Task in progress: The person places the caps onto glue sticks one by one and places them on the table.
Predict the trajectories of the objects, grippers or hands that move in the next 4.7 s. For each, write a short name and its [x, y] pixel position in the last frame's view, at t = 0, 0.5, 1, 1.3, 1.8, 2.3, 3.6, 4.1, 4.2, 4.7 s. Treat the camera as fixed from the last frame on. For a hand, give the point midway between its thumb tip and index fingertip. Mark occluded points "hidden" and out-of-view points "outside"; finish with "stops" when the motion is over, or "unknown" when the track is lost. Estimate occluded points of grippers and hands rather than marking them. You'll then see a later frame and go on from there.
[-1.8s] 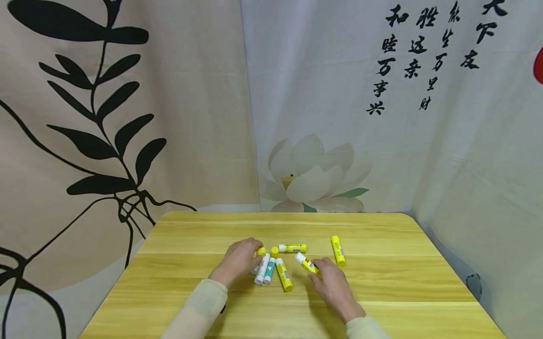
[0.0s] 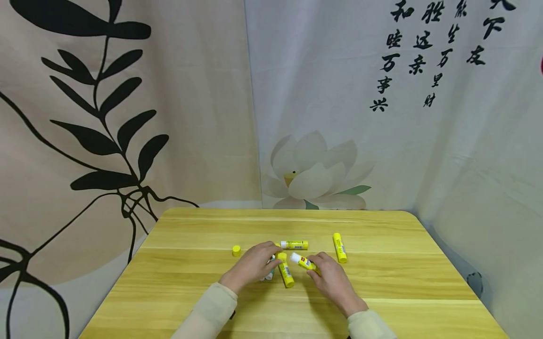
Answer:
yellow glue stick cap: [282, 256] [283, 257] [285, 258] [288, 260] [288, 259] [288, 261] [286, 262] [288, 260] [290, 259] [294, 257]
left hand: [280, 256] [281, 256] [284, 260] [286, 262] [286, 262] [286, 266] [286, 264] [281, 262] [280, 262] [269, 264]
right hand: [304, 266] [302, 267] [301, 267] [299, 268] [298, 267] [298, 269] [295, 272] [298, 271] [299, 271] [302, 269]

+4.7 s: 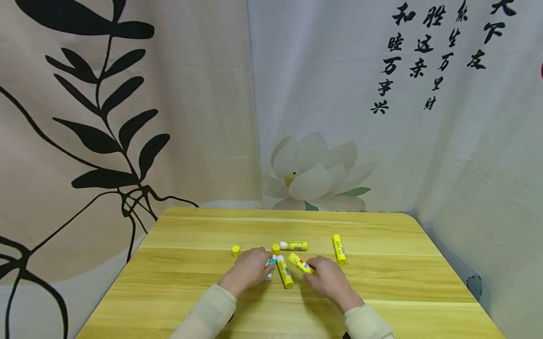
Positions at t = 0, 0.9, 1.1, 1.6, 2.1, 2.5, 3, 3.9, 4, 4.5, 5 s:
yellow glue stick with red logo: [301, 265] [314, 256] [320, 255] [332, 249] [346, 243] [352, 245] [354, 249] [346, 247] stops
yellow glue stick cap: [294, 258] [307, 249] [313, 247] [327, 240] [343, 235] [350, 236] [352, 242] [344, 239] stops
left hand: [269, 264] [257, 270] [256, 270] stops
right hand: [301, 271] [315, 264] [318, 263] [331, 256] [344, 250] [349, 254] [351, 259] [349, 252] [349, 251] [352, 257] [353, 254]

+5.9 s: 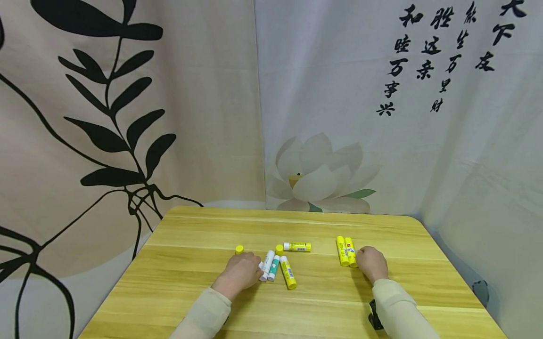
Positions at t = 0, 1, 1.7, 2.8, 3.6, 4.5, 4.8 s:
right hand: [357, 253] [346, 240] [313, 241] [294, 247] [300, 251] [307, 257] [310, 257]

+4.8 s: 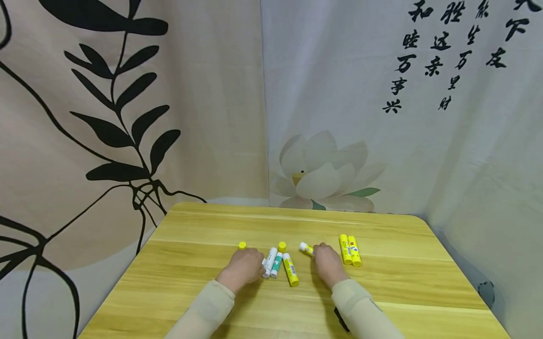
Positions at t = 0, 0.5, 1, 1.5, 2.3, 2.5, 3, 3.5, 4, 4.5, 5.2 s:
yellow glue stick: [309, 250] [313, 252] [314, 257] [316, 258] [315, 262] [315, 262] [314, 262] [314, 262] [315, 262] stops
left hand: [258, 269] [259, 268] [261, 267] [262, 265] [267, 257] [270, 254] [275, 250] [278, 247] stops

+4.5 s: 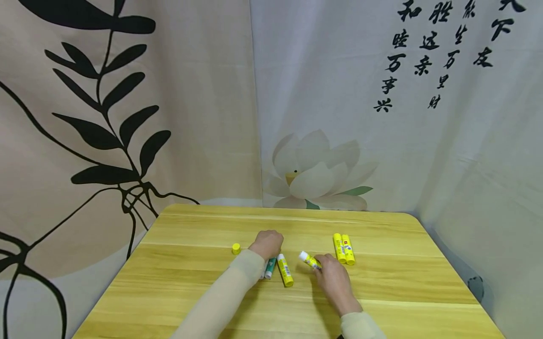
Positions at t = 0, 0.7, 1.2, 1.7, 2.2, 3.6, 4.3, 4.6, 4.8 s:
yellow glue stick cap: hidden hidden [281, 246] [281, 247] [281, 247] [289, 246] [294, 247] stops
left hand: [274, 248] [275, 246] [278, 245] [278, 244] [279, 245] [287, 244] [291, 246] stops

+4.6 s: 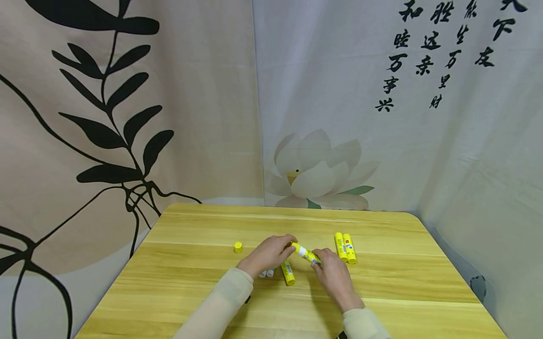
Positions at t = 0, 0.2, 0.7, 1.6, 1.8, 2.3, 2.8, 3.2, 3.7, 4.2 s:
yellow glue stick: [311, 256] [310, 256] [306, 258] [303, 260] [303, 260] [305, 259] [313, 254] [322, 250] [332, 246] [347, 242]
yellow glue stick cap: [296, 247] [297, 248] [297, 251] [294, 254] [294, 253] [297, 251] [306, 245] [315, 241] [327, 237] [343, 233]
left hand: [293, 246] [294, 247] [295, 252] [292, 256] [293, 256] [292, 252] [289, 254] [285, 253] [273, 254] [270, 254]
right hand: [308, 259] [308, 260] [305, 260] [302, 264] [302, 264] [303, 263] [311, 259] [319, 256] [331, 252] [347, 248]

